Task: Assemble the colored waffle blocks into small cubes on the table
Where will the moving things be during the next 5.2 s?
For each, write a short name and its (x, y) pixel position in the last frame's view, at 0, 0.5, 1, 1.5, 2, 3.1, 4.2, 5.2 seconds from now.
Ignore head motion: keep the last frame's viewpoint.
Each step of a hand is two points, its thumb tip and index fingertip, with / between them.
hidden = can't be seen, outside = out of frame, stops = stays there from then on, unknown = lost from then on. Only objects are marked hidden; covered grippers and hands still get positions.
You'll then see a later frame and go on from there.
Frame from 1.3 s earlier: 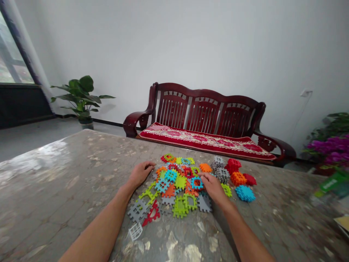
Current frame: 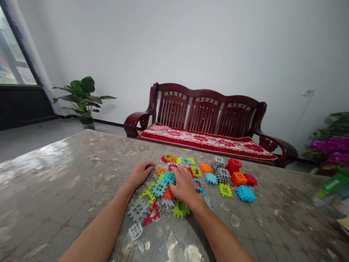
blue square-frame waffle block: (198, 185) (198, 185) (198, 186) (209, 184) (248, 192) (246, 193) hidden hidden
blue lattice waffle block: (170, 178) (199, 180) (196, 183) (207, 180) (247, 188) stops
left hand: (153, 167)/(156, 167) (154, 167)/(155, 167) (153, 167)/(156, 167) (153, 167)/(155, 167) (154, 167)/(155, 167) (154, 167)/(155, 167) (155, 168)/(157, 168) (158, 173)/(161, 170)
right hand: (172, 183)/(170, 168) (203, 188)/(199, 170) (202, 192)/(196, 173) (211, 191)/(205, 170) (250, 195)/(248, 175) (241, 194)/(258, 181) (219, 194)/(212, 185) (175, 166)/(172, 164)

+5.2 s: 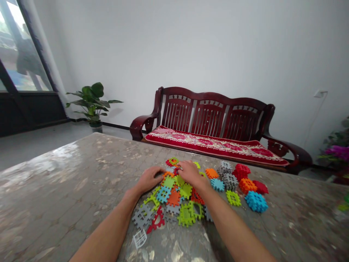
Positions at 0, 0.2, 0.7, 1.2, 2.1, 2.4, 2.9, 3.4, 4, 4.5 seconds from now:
red waffle block: (178, 171) (177, 171) (176, 171) (175, 166) (194, 178) (195, 180) (203, 175) (245, 165) (242, 166) (242, 167)
left hand: (162, 177)/(165, 174) (162, 177)/(165, 175) (163, 175)/(164, 175) (162, 174)/(163, 175) (162, 173)/(163, 175) (162, 174)/(164, 175) (163, 174)/(164, 173) (162, 174)/(163, 174) (157, 171)/(159, 167) (156, 173)/(161, 169)
right hand: (180, 171)/(176, 169) (179, 173)/(178, 171) (178, 174)/(178, 168) (177, 167)/(178, 168) (198, 187)/(193, 171) (200, 189)/(190, 176) (204, 183)/(199, 172) (244, 168)/(244, 160) (241, 166)/(237, 157) (185, 169)/(182, 162)

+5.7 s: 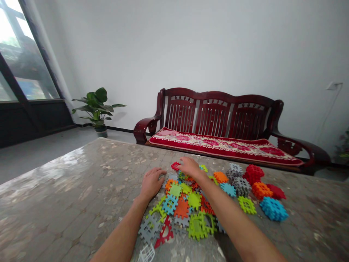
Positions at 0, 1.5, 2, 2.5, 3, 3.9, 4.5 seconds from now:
red waffle block: (176, 166) (201, 185) (204, 181) (257, 164) (256, 168) (258, 171) (258, 171)
right hand: (179, 166)/(180, 161) (203, 191)/(196, 180) (206, 187)/(200, 173) (256, 167)/(254, 155) (258, 170)/(255, 159) (181, 225)/(179, 200) (185, 218)/(178, 200)

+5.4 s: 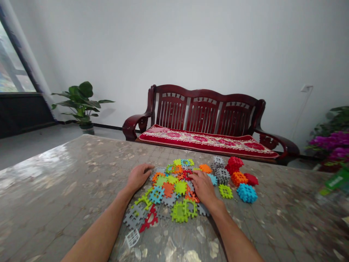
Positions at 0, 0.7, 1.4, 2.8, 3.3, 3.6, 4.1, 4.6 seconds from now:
red open-frame waffle block: (188, 175) (194, 181) (192, 184) (191, 185) (190, 186) (190, 185) (192, 187) (202, 173)
left hand: (149, 171)/(153, 168) (149, 172)/(153, 169) (151, 171)/(154, 168) (148, 169)/(152, 166) (156, 175)/(156, 167) (156, 174)/(156, 168) (154, 171)/(156, 168) (154, 171)/(155, 168)
right hand: (193, 180)/(188, 177) (200, 174)/(195, 172) (196, 181)/(188, 180) (195, 182)/(188, 180) (194, 183)/(187, 182) (195, 185)/(189, 177) (197, 195)/(185, 180) (199, 177)/(198, 167)

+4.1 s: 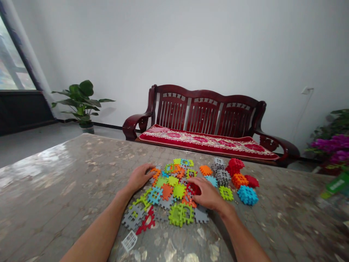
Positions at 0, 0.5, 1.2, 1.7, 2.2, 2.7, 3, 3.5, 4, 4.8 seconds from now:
red open-frame waffle block: (193, 188) (203, 174) (238, 160) stops
orange lattice waffle block: (177, 169) (177, 169) (177, 169) (177, 169) (177, 169) (175, 170) (174, 170) (186, 169) (188, 169) (204, 168)
right hand: (197, 197)/(186, 181) (200, 179)/(199, 169) (234, 160)/(243, 154) (236, 160)/(239, 156) (190, 176)/(186, 171) (178, 175)/(175, 168) (179, 172)/(176, 171) (191, 167)/(188, 170) (188, 173)/(188, 165) (211, 171)/(203, 161)

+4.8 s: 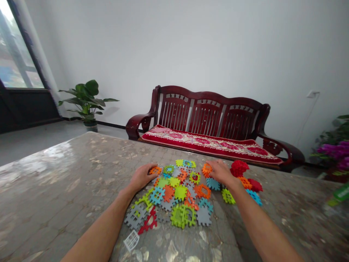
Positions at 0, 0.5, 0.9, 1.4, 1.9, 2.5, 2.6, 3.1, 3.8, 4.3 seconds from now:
orange open-frame waffle block: (155, 171) (155, 171) (155, 171) (155, 171) (155, 171) (155, 171) (155, 171) (155, 170) (159, 173) (186, 167)
left hand: (157, 174)/(157, 166) (157, 174)/(158, 167) (157, 175)/(158, 167) (157, 175)/(158, 168) (157, 174)/(158, 168) (157, 175)/(158, 167) (157, 175)/(158, 167) (156, 176)/(157, 165) (159, 166)/(156, 159) (155, 163)/(154, 159)
right hand: (213, 173)/(205, 162) (209, 174)/(202, 166) (204, 176)/(201, 168) (203, 175)/(202, 169) (206, 172)/(203, 164) (210, 174)/(205, 165) (208, 174)/(204, 164) (202, 173)/(198, 162) (162, 177)/(157, 164) (185, 170)/(185, 158)

